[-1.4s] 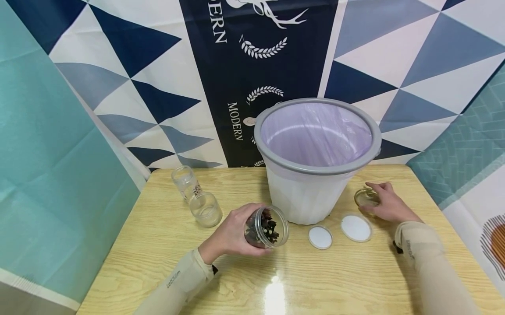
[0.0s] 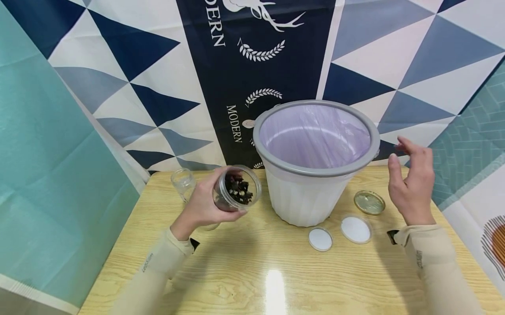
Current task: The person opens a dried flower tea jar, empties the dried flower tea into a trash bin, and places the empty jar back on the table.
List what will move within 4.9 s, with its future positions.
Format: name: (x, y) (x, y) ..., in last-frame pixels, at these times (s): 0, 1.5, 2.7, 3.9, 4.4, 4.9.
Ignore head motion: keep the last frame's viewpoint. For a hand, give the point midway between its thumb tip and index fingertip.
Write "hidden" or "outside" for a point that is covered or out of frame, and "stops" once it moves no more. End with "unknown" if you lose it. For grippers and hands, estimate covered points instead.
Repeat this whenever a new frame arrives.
clear plastic tea jar: (235, 189) (252, 111) (273, 89) (278, 91) (281, 95) (283, 96)
dark dried flower tea: (236, 190) (249, 116) (268, 95) (272, 98) (272, 102) (273, 104)
left hand: (250, 191) (264, 114) (285, 89) stops
right hand: (402, 146) (344, 171) stops

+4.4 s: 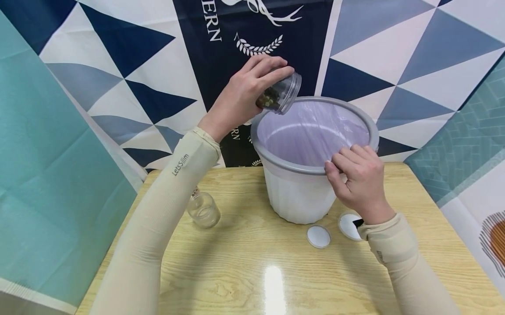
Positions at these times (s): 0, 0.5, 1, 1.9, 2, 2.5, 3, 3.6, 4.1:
clear plastic tea jar: (279, 91) (280, 93) (283, 91) (284, 94) (285, 93) (283, 99) (284, 101) (283, 106) (255, 111)
dark dried flower tea: (270, 99) (271, 101) (292, 125) hidden hidden hidden hidden hidden hidden
left hand: (285, 85) (286, 86) (289, 83) (291, 84) (292, 85) (295, 92) (296, 94) (291, 95) (267, 110)

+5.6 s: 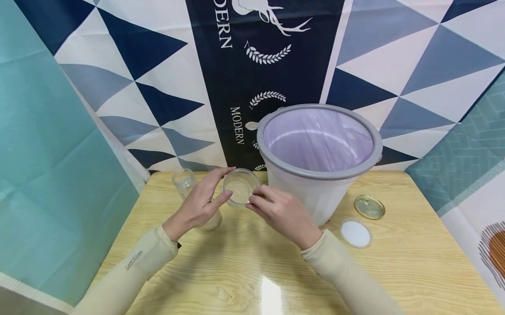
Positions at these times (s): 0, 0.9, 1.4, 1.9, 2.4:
clear plastic tea jar: (240, 187) (235, 185) (234, 195) stops
right hand: (257, 204) (247, 195) (247, 201) (247, 206) (245, 206)

